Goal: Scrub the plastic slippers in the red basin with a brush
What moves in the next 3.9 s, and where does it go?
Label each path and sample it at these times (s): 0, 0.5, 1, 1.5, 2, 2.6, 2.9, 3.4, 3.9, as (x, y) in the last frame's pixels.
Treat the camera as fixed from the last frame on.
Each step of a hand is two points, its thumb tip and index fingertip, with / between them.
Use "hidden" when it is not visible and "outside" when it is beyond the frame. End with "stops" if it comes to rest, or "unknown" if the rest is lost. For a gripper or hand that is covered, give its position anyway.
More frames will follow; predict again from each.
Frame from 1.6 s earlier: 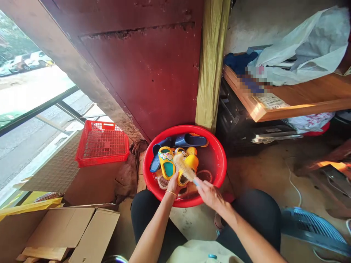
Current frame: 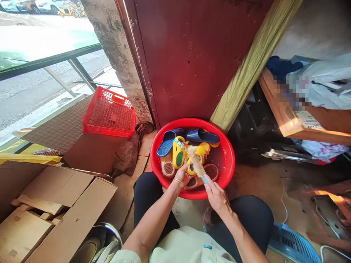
scrub brush with blue handle: (199, 169) (203, 168) (200, 178) (201, 179) (223, 171) (220, 171) (220, 169) (222, 171) (211, 157)
yellow child's slipper with dark insole: (198, 157) (199, 158) (198, 156) (199, 157) (201, 151) (203, 146) stops
yellow slipper with green cartoon: (205, 148) (205, 148) (205, 148) (205, 148) (205, 148) (205, 148) (208, 150) (205, 147) (197, 159)
right hand: (208, 186)/(204, 175) (205, 173)/(202, 169) (206, 187)/(202, 182) (209, 191)/(204, 184) (227, 181)/(222, 176) (228, 180)/(220, 175) (229, 179)/(221, 174) (231, 181)/(222, 175) (212, 175)/(208, 166)

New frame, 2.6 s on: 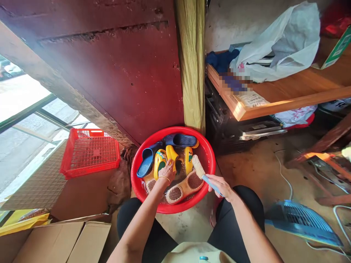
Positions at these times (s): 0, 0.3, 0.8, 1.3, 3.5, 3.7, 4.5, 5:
scrub brush with blue handle: (201, 172) (201, 170) (202, 172) (188, 162) (181, 180) (179, 193) (196, 185) (207, 176)
yellow slipper with green cartoon: (189, 159) (187, 155) (184, 153) (177, 168) (162, 168) (167, 164) (162, 156) (157, 165)
yellow striped slipper with blue insole: (179, 167) (179, 167) (179, 167) (179, 167) (179, 167) (179, 167) (179, 167) (192, 162)
left hand: (177, 170)/(176, 165) (192, 166)/(185, 158) (182, 163)/(178, 153) (172, 178)/(170, 167) (164, 171)/(164, 165) (167, 172)/(160, 164) (163, 169)/(158, 159) (187, 166)/(184, 154)
right hand: (208, 180)/(204, 176) (209, 178)/(204, 175) (211, 180)/(205, 176) (193, 179)/(188, 171) (194, 199)/(187, 189) (195, 213)/(189, 202) (206, 200)/(201, 193) (210, 191)/(209, 184)

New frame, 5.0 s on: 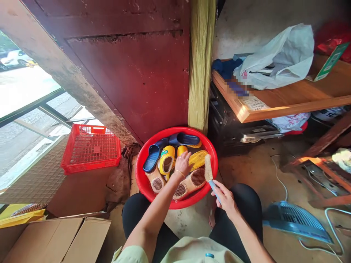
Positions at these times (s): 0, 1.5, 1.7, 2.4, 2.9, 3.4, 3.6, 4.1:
scrub brush with blue handle: (210, 175) (182, 188) (182, 181) (202, 173) (194, 169) (192, 175) (197, 168) (199, 162)
yellow striped slipper with blue insole: (197, 159) (176, 166) (178, 166) (184, 165) stops
left hand: (190, 165)/(188, 154) (171, 166)/(176, 165) unknown
right hand: (214, 188)/(212, 182) (190, 203)/(185, 195) (189, 194)/(184, 187) (210, 191)/(205, 182) (205, 183)/(201, 176) (203, 186)/(200, 179) (205, 184)/(203, 177) (207, 176)/(204, 169)

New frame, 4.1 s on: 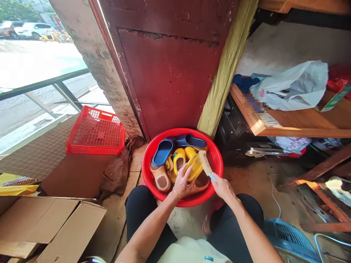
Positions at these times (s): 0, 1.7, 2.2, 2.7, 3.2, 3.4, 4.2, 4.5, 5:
scrub brush with blue handle: (206, 165) (216, 163) (188, 159) (198, 159) (198, 164) (186, 157) (193, 166) (189, 184) (184, 161)
yellow striped slipper with blue insole: (194, 167) (174, 160) stops
beige plastic sandal: (197, 184) hidden (186, 169) (188, 170) (190, 171) (194, 175) (187, 164) (183, 159) (179, 158)
right hand: (213, 179)/(210, 173) (216, 176)/(215, 172) (199, 178)/(196, 168) (204, 176)/(202, 169) (202, 180)/(200, 172) (194, 173)/(191, 166) (195, 172)/(194, 169) (200, 207)/(194, 195) (191, 179)/(189, 169)

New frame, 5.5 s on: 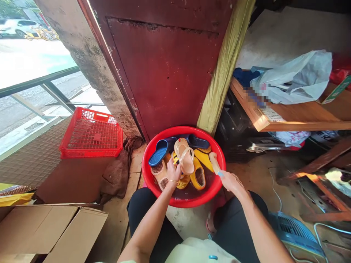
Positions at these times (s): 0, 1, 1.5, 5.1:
scrub brush with blue handle: (216, 165) (211, 172) (209, 170) (197, 170)
left hand: (181, 164)/(177, 157) (208, 172)/(202, 170) (198, 180)/(197, 177) (187, 160)/(186, 160)
right hand: (221, 175)/(217, 174) (217, 184)/(213, 181) (214, 183)/(210, 176) (205, 188)/(201, 178)

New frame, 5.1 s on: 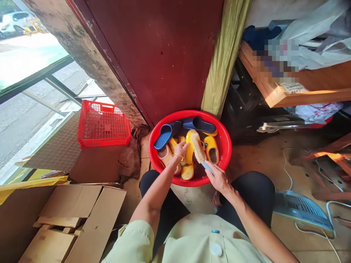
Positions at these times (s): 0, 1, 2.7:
scrub brush with blue handle: (200, 153) (204, 150) (191, 150)
right hand: (209, 170)/(205, 161) (210, 166)/(208, 157) (201, 162)/(196, 154)

